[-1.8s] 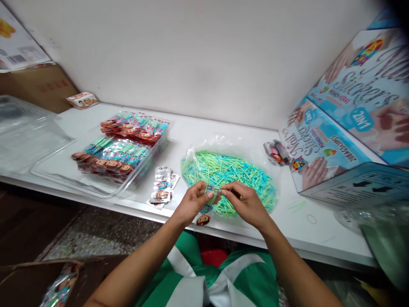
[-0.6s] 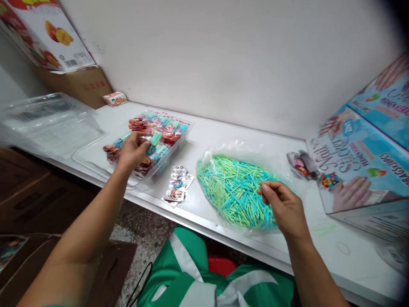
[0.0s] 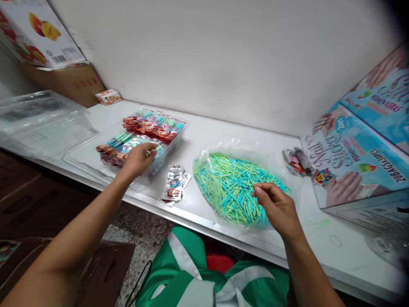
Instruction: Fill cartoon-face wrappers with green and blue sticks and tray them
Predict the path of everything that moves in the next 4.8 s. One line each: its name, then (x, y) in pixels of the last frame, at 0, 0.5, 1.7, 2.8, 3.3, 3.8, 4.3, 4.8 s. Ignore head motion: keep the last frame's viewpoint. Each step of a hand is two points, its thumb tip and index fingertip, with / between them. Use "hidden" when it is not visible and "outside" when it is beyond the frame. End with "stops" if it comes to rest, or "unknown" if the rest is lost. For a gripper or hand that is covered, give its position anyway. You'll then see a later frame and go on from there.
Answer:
cartoon-face wrapper: (174, 183) (176, 183) (218, 216) (217, 210) (235, 163) (236, 168) (233, 191) (232, 200)
bunch of green and blue sticks: hidden hidden hidden (251, 174) (242, 177) (250, 180) (256, 182) (237, 188)
left hand: (158, 156)/(160, 151) (173, 178)/(169, 179) (226, 202)/(226, 203) (226, 192)/(227, 193) (241, 153)/(242, 151) (236, 161)/(237, 160) (239, 178)/(236, 179) (235, 179)/(237, 182)
right hand: (257, 190)/(254, 189) (252, 195)/(249, 193) (244, 206)/(242, 211) (246, 173)/(249, 176) (247, 180)/(246, 183) (259, 173)/(253, 175) (254, 186)/(254, 191) (251, 198)/(246, 198)

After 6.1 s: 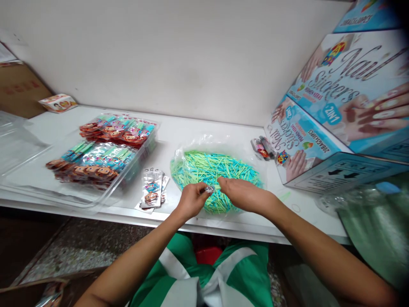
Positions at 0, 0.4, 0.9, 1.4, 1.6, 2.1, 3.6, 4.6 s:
cartoon-face wrapper: (208, 191) (214, 198) (209, 219) (208, 220) (209, 222) (208, 224) stops
bunch of green and blue sticks: (217, 187) (217, 194) (212, 191) (211, 189) (213, 189) (214, 191) (215, 195) (216, 198)
left hand: (212, 192)/(212, 196) (217, 198)/(215, 199) (224, 197)/(222, 200) (219, 197)/(220, 196) (219, 196)/(221, 195) (221, 198)/(222, 198) stops
right hand: (228, 191)/(219, 187) (225, 198)/(207, 180) (210, 174)/(207, 177) (216, 187)/(216, 189) (219, 189)/(217, 188) stops

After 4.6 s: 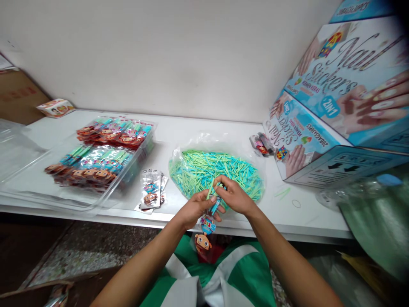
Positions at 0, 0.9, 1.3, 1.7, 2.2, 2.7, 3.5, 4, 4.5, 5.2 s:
cartoon-face wrapper: (208, 224) (205, 222) (204, 204) (205, 199) (207, 192) (203, 191) (159, 171) (96, 165) hidden hidden
bunch of green and blue sticks: (213, 197) (212, 197) (207, 185) (205, 189) (207, 187) (201, 186) (160, 163) (100, 158) hidden hidden
left hand: (218, 198)/(223, 195) (217, 198)/(219, 196) (209, 188)/(211, 187) (210, 197)/(208, 181) (207, 198)/(206, 188) (196, 181)/(203, 176) (157, 170)/(157, 165) (106, 160)/(103, 153) (155, 181)/(147, 176) (144, 179)/(144, 179)
right hand: (217, 188)/(214, 188) (219, 178)/(218, 179) (221, 184)/(219, 185) (216, 186)/(213, 187) (218, 180)/(214, 179) (208, 184)/(203, 182) (218, 176)/(216, 172) (224, 176)/(222, 173) unknown

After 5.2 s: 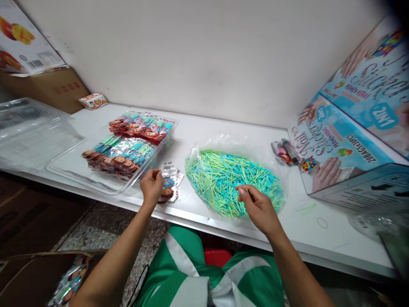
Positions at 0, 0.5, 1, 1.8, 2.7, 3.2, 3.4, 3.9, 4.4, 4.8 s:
cartoon-face wrapper: (167, 183) (213, 217) (216, 215) (222, 210) (235, 205) (231, 205) (232, 208) (226, 203) (223, 206) (220, 201)
bunch of green and blue sticks: hidden hidden (247, 192) (245, 177) (242, 180) (246, 178) (250, 179) (245, 181) (243, 183) (245, 187)
left hand: (163, 173)/(163, 172) (217, 194)/(217, 195) (224, 198)/(223, 200) (229, 193)/(230, 197) (243, 193)/(244, 196) (238, 193)/(239, 194) (241, 197)/(242, 198) (234, 191)/(235, 192) (236, 193)/(237, 193) (234, 193)/(231, 195)
right hand: (238, 191)/(234, 188) (219, 205)/(220, 211) (244, 192)/(248, 196) (244, 169)/(241, 174) (244, 174)/(238, 175) (248, 170)/(244, 174) (251, 169)/(248, 171) (240, 181)/(240, 187) (240, 185)/(243, 193) (243, 190)/(243, 194)

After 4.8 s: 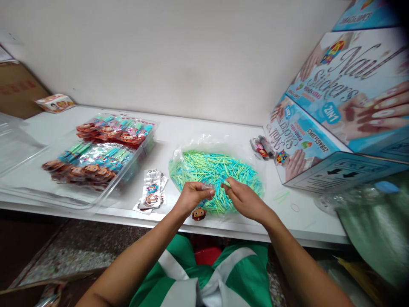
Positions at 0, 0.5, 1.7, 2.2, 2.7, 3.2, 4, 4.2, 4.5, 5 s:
cartoon-face wrapper: (202, 201) (206, 190) (213, 195) (208, 222) (207, 218) (209, 219) (210, 222) stops
bunch of green and blue sticks: (226, 184) (221, 191) (217, 194) (217, 203) (213, 194) (214, 194) (215, 197) (216, 199) stops
left hand: (216, 192)/(214, 194) (213, 191)/(211, 196) (217, 200)/(218, 197) (224, 200)/(222, 207) (218, 195)/(218, 199) (219, 195)/(221, 201) (220, 197)/(222, 204) (220, 197)/(225, 203) (220, 198)/(225, 207) (221, 200)/(224, 208)
right hand: (224, 187)/(225, 192) (221, 196)/(226, 200) (225, 199)/(214, 183) (213, 184)/(214, 188) (218, 188)/(217, 191) (222, 187)/(220, 186) (220, 189)/(218, 190) (222, 192)/(220, 192) (220, 190)/(218, 189) (221, 191)/(217, 185)

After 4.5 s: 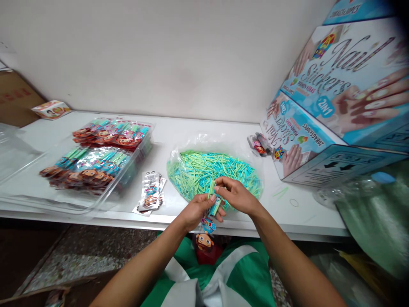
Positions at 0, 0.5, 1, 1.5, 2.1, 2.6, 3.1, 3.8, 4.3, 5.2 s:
cartoon-face wrapper: (209, 224) (208, 224) (207, 223) (202, 208) (200, 199) (196, 201) (183, 194) (65, 162) (64, 164) hidden
bunch of green and blue sticks: (214, 199) (215, 199) (214, 201) (206, 194) (201, 194) (198, 190) (183, 181) (72, 154) (80, 155) hidden
left hand: (217, 197)/(223, 206) (218, 198)/(222, 206) (217, 198)/(223, 204) (209, 195)/(214, 194) (207, 205)/(208, 192) (199, 201)/(199, 200) (184, 188)/(184, 190) (79, 157)/(62, 149) (87, 154)/(86, 149) (139, 184)/(141, 188)
right hand: (216, 188)/(214, 188) (217, 190)/(214, 184) (217, 189)/(215, 188) (216, 191)/(214, 173) (213, 188)/(201, 178) (210, 181)/(206, 168) (207, 181)/(205, 175) (213, 187)/(211, 180) (214, 188)/(211, 182) (218, 191)/(212, 186)

